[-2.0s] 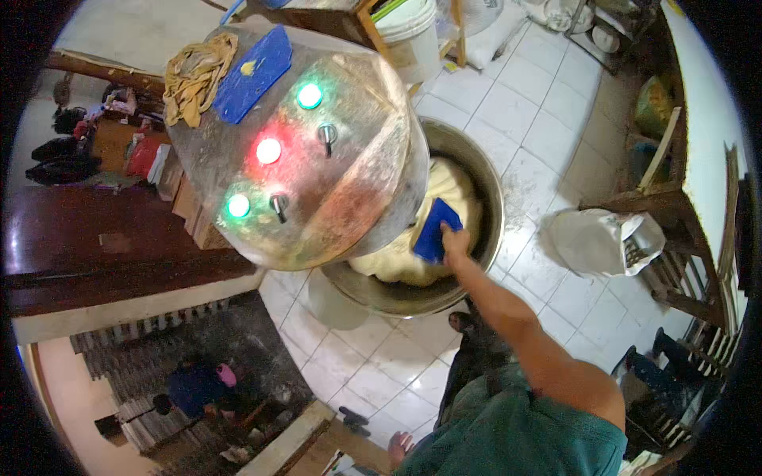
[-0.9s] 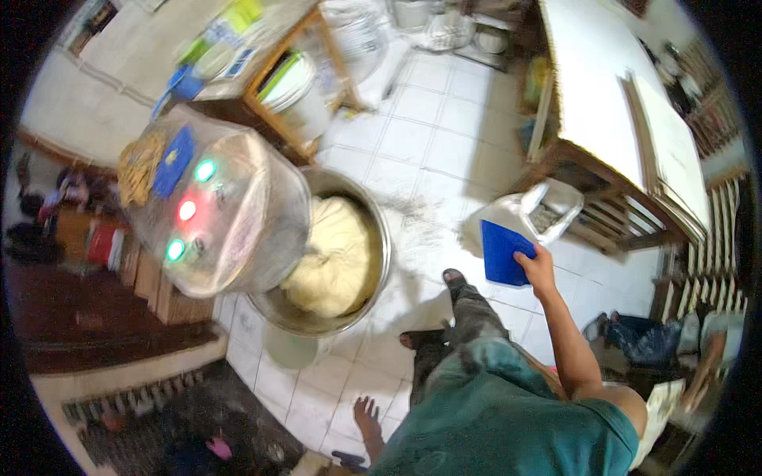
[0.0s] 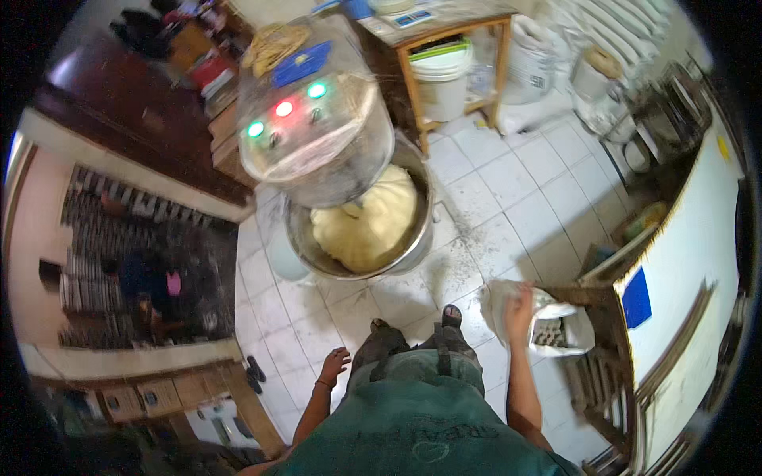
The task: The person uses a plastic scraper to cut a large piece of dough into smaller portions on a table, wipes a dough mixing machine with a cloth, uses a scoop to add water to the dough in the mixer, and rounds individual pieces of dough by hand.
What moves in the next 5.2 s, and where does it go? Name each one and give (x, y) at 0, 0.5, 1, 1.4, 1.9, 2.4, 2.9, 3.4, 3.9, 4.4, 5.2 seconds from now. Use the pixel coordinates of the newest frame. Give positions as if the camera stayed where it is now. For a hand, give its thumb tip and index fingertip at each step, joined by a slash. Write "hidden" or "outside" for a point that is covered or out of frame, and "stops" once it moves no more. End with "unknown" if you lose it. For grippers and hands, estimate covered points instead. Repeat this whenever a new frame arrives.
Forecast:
turquoise plastic water scoop: hidden (320, 252) (320, 252) (320, 252) (320, 252) (320, 252) (320, 252) (320, 252) (320, 252) (343, 256) (270, 246)
left hand: (345, 352)/(346, 349) (319, 391)/(324, 388) (329, 423)/(335, 423) (321, 421)/(323, 424) (322, 414)/(322, 421) (324, 417)/(326, 417) (335, 401)/(343, 403) (284, 384)/(292, 384) (266, 394)/(272, 394) (272, 380)/(278, 384) (274, 394)/(281, 393)
right hand: (511, 298)/(517, 288) (376, 233)/(386, 235) (381, 236)/(390, 242) (346, 235)/(368, 243) (375, 240)/(380, 240) (367, 217)/(359, 224) (363, 235)/(355, 245) (311, 269)/(307, 268) (286, 267)/(287, 270) (328, 251)/(328, 257) (264, 267)/(267, 265)

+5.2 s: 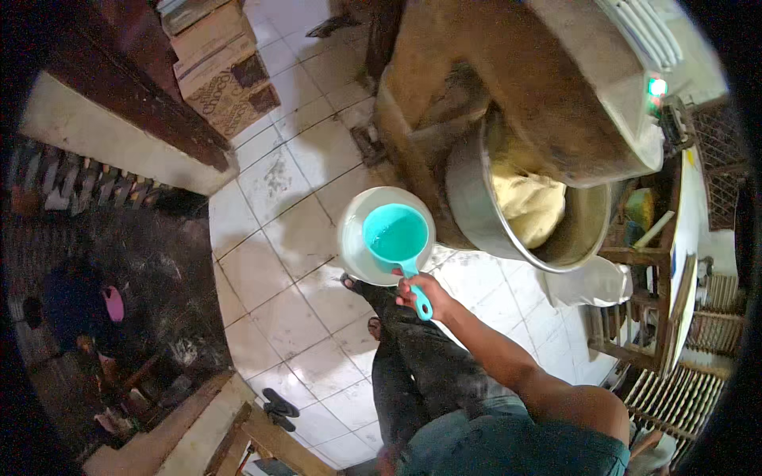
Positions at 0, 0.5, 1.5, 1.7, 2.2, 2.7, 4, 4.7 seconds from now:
turquoise plastic water scoop: (395, 237) (592, 251) (623, 199) (607, 200) (629, 193) (609, 189) (651, 201) (639, 199)
left hand: (388, 442)/(387, 437) (394, 427)/(394, 421) (448, 423)/(440, 415) (432, 418)/(430, 411) (438, 408)/(432, 401) (440, 407)/(433, 400) (446, 407)/(440, 402) (447, 407)/(439, 400)
right hand: (408, 281)/(396, 273) (594, 316)/(580, 296) (617, 233)/(614, 226) (597, 235)/(594, 229) (627, 226)/(624, 222) (600, 220)/(598, 214) (643, 220)/(641, 216) (639, 216)/(635, 213)

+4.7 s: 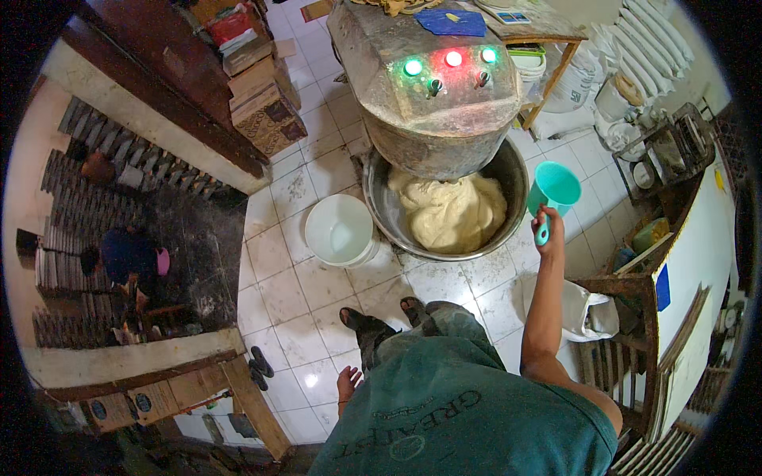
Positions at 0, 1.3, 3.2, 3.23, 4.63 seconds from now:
turquoise plastic water scoop: (554, 190) (576, 191) (553, 195) (557, 196) (583, 224)
right hand: (545, 207)/(542, 204) (559, 205)/(559, 201) (562, 204)/(559, 203) (564, 205)/(561, 204) (549, 212)/(552, 214)

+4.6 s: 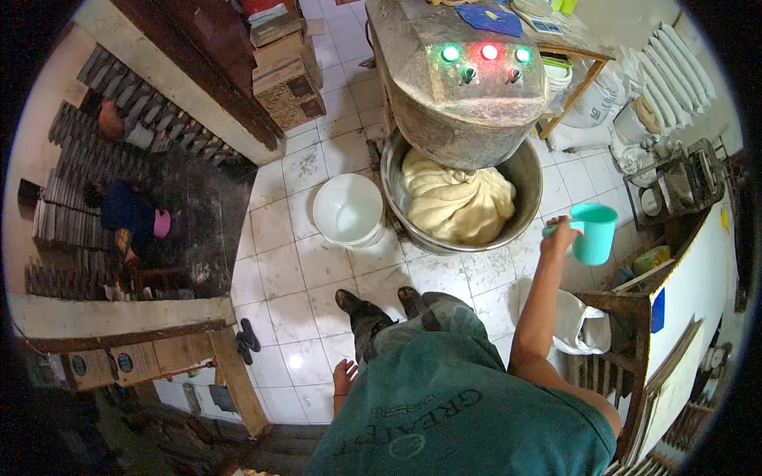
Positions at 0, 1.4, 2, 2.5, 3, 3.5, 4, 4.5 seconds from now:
turquoise plastic water scoop: (592, 232) (564, 196) (564, 202) (577, 200) (544, 188) (589, 207) (550, 184) (590, 220)
right hand: (560, 215)/(562, 217) (534, 203)/(538, 200) (584, 217)/(582, 214) (543, 204)/(550, 200) (565, 206)/(559, 198) (558, 206)/(565, 203) (548, 200)/(543, 195) (578, 210)/(579, 210)

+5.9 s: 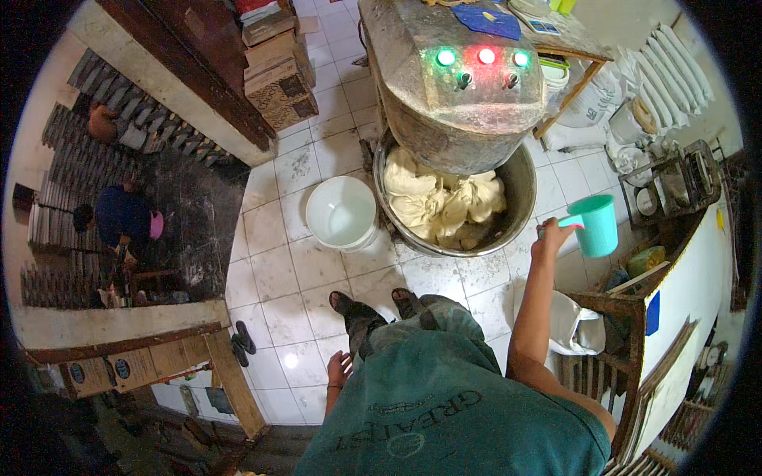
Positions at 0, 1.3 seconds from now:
turquoise plastic water scoop: (593, 225) (339, 218)
left hand: (338, 352)/(340, 349) (284, 363)/(288, 361)
right hand: (550, 219)/(574, 218) (344, 240)/(341, 243)

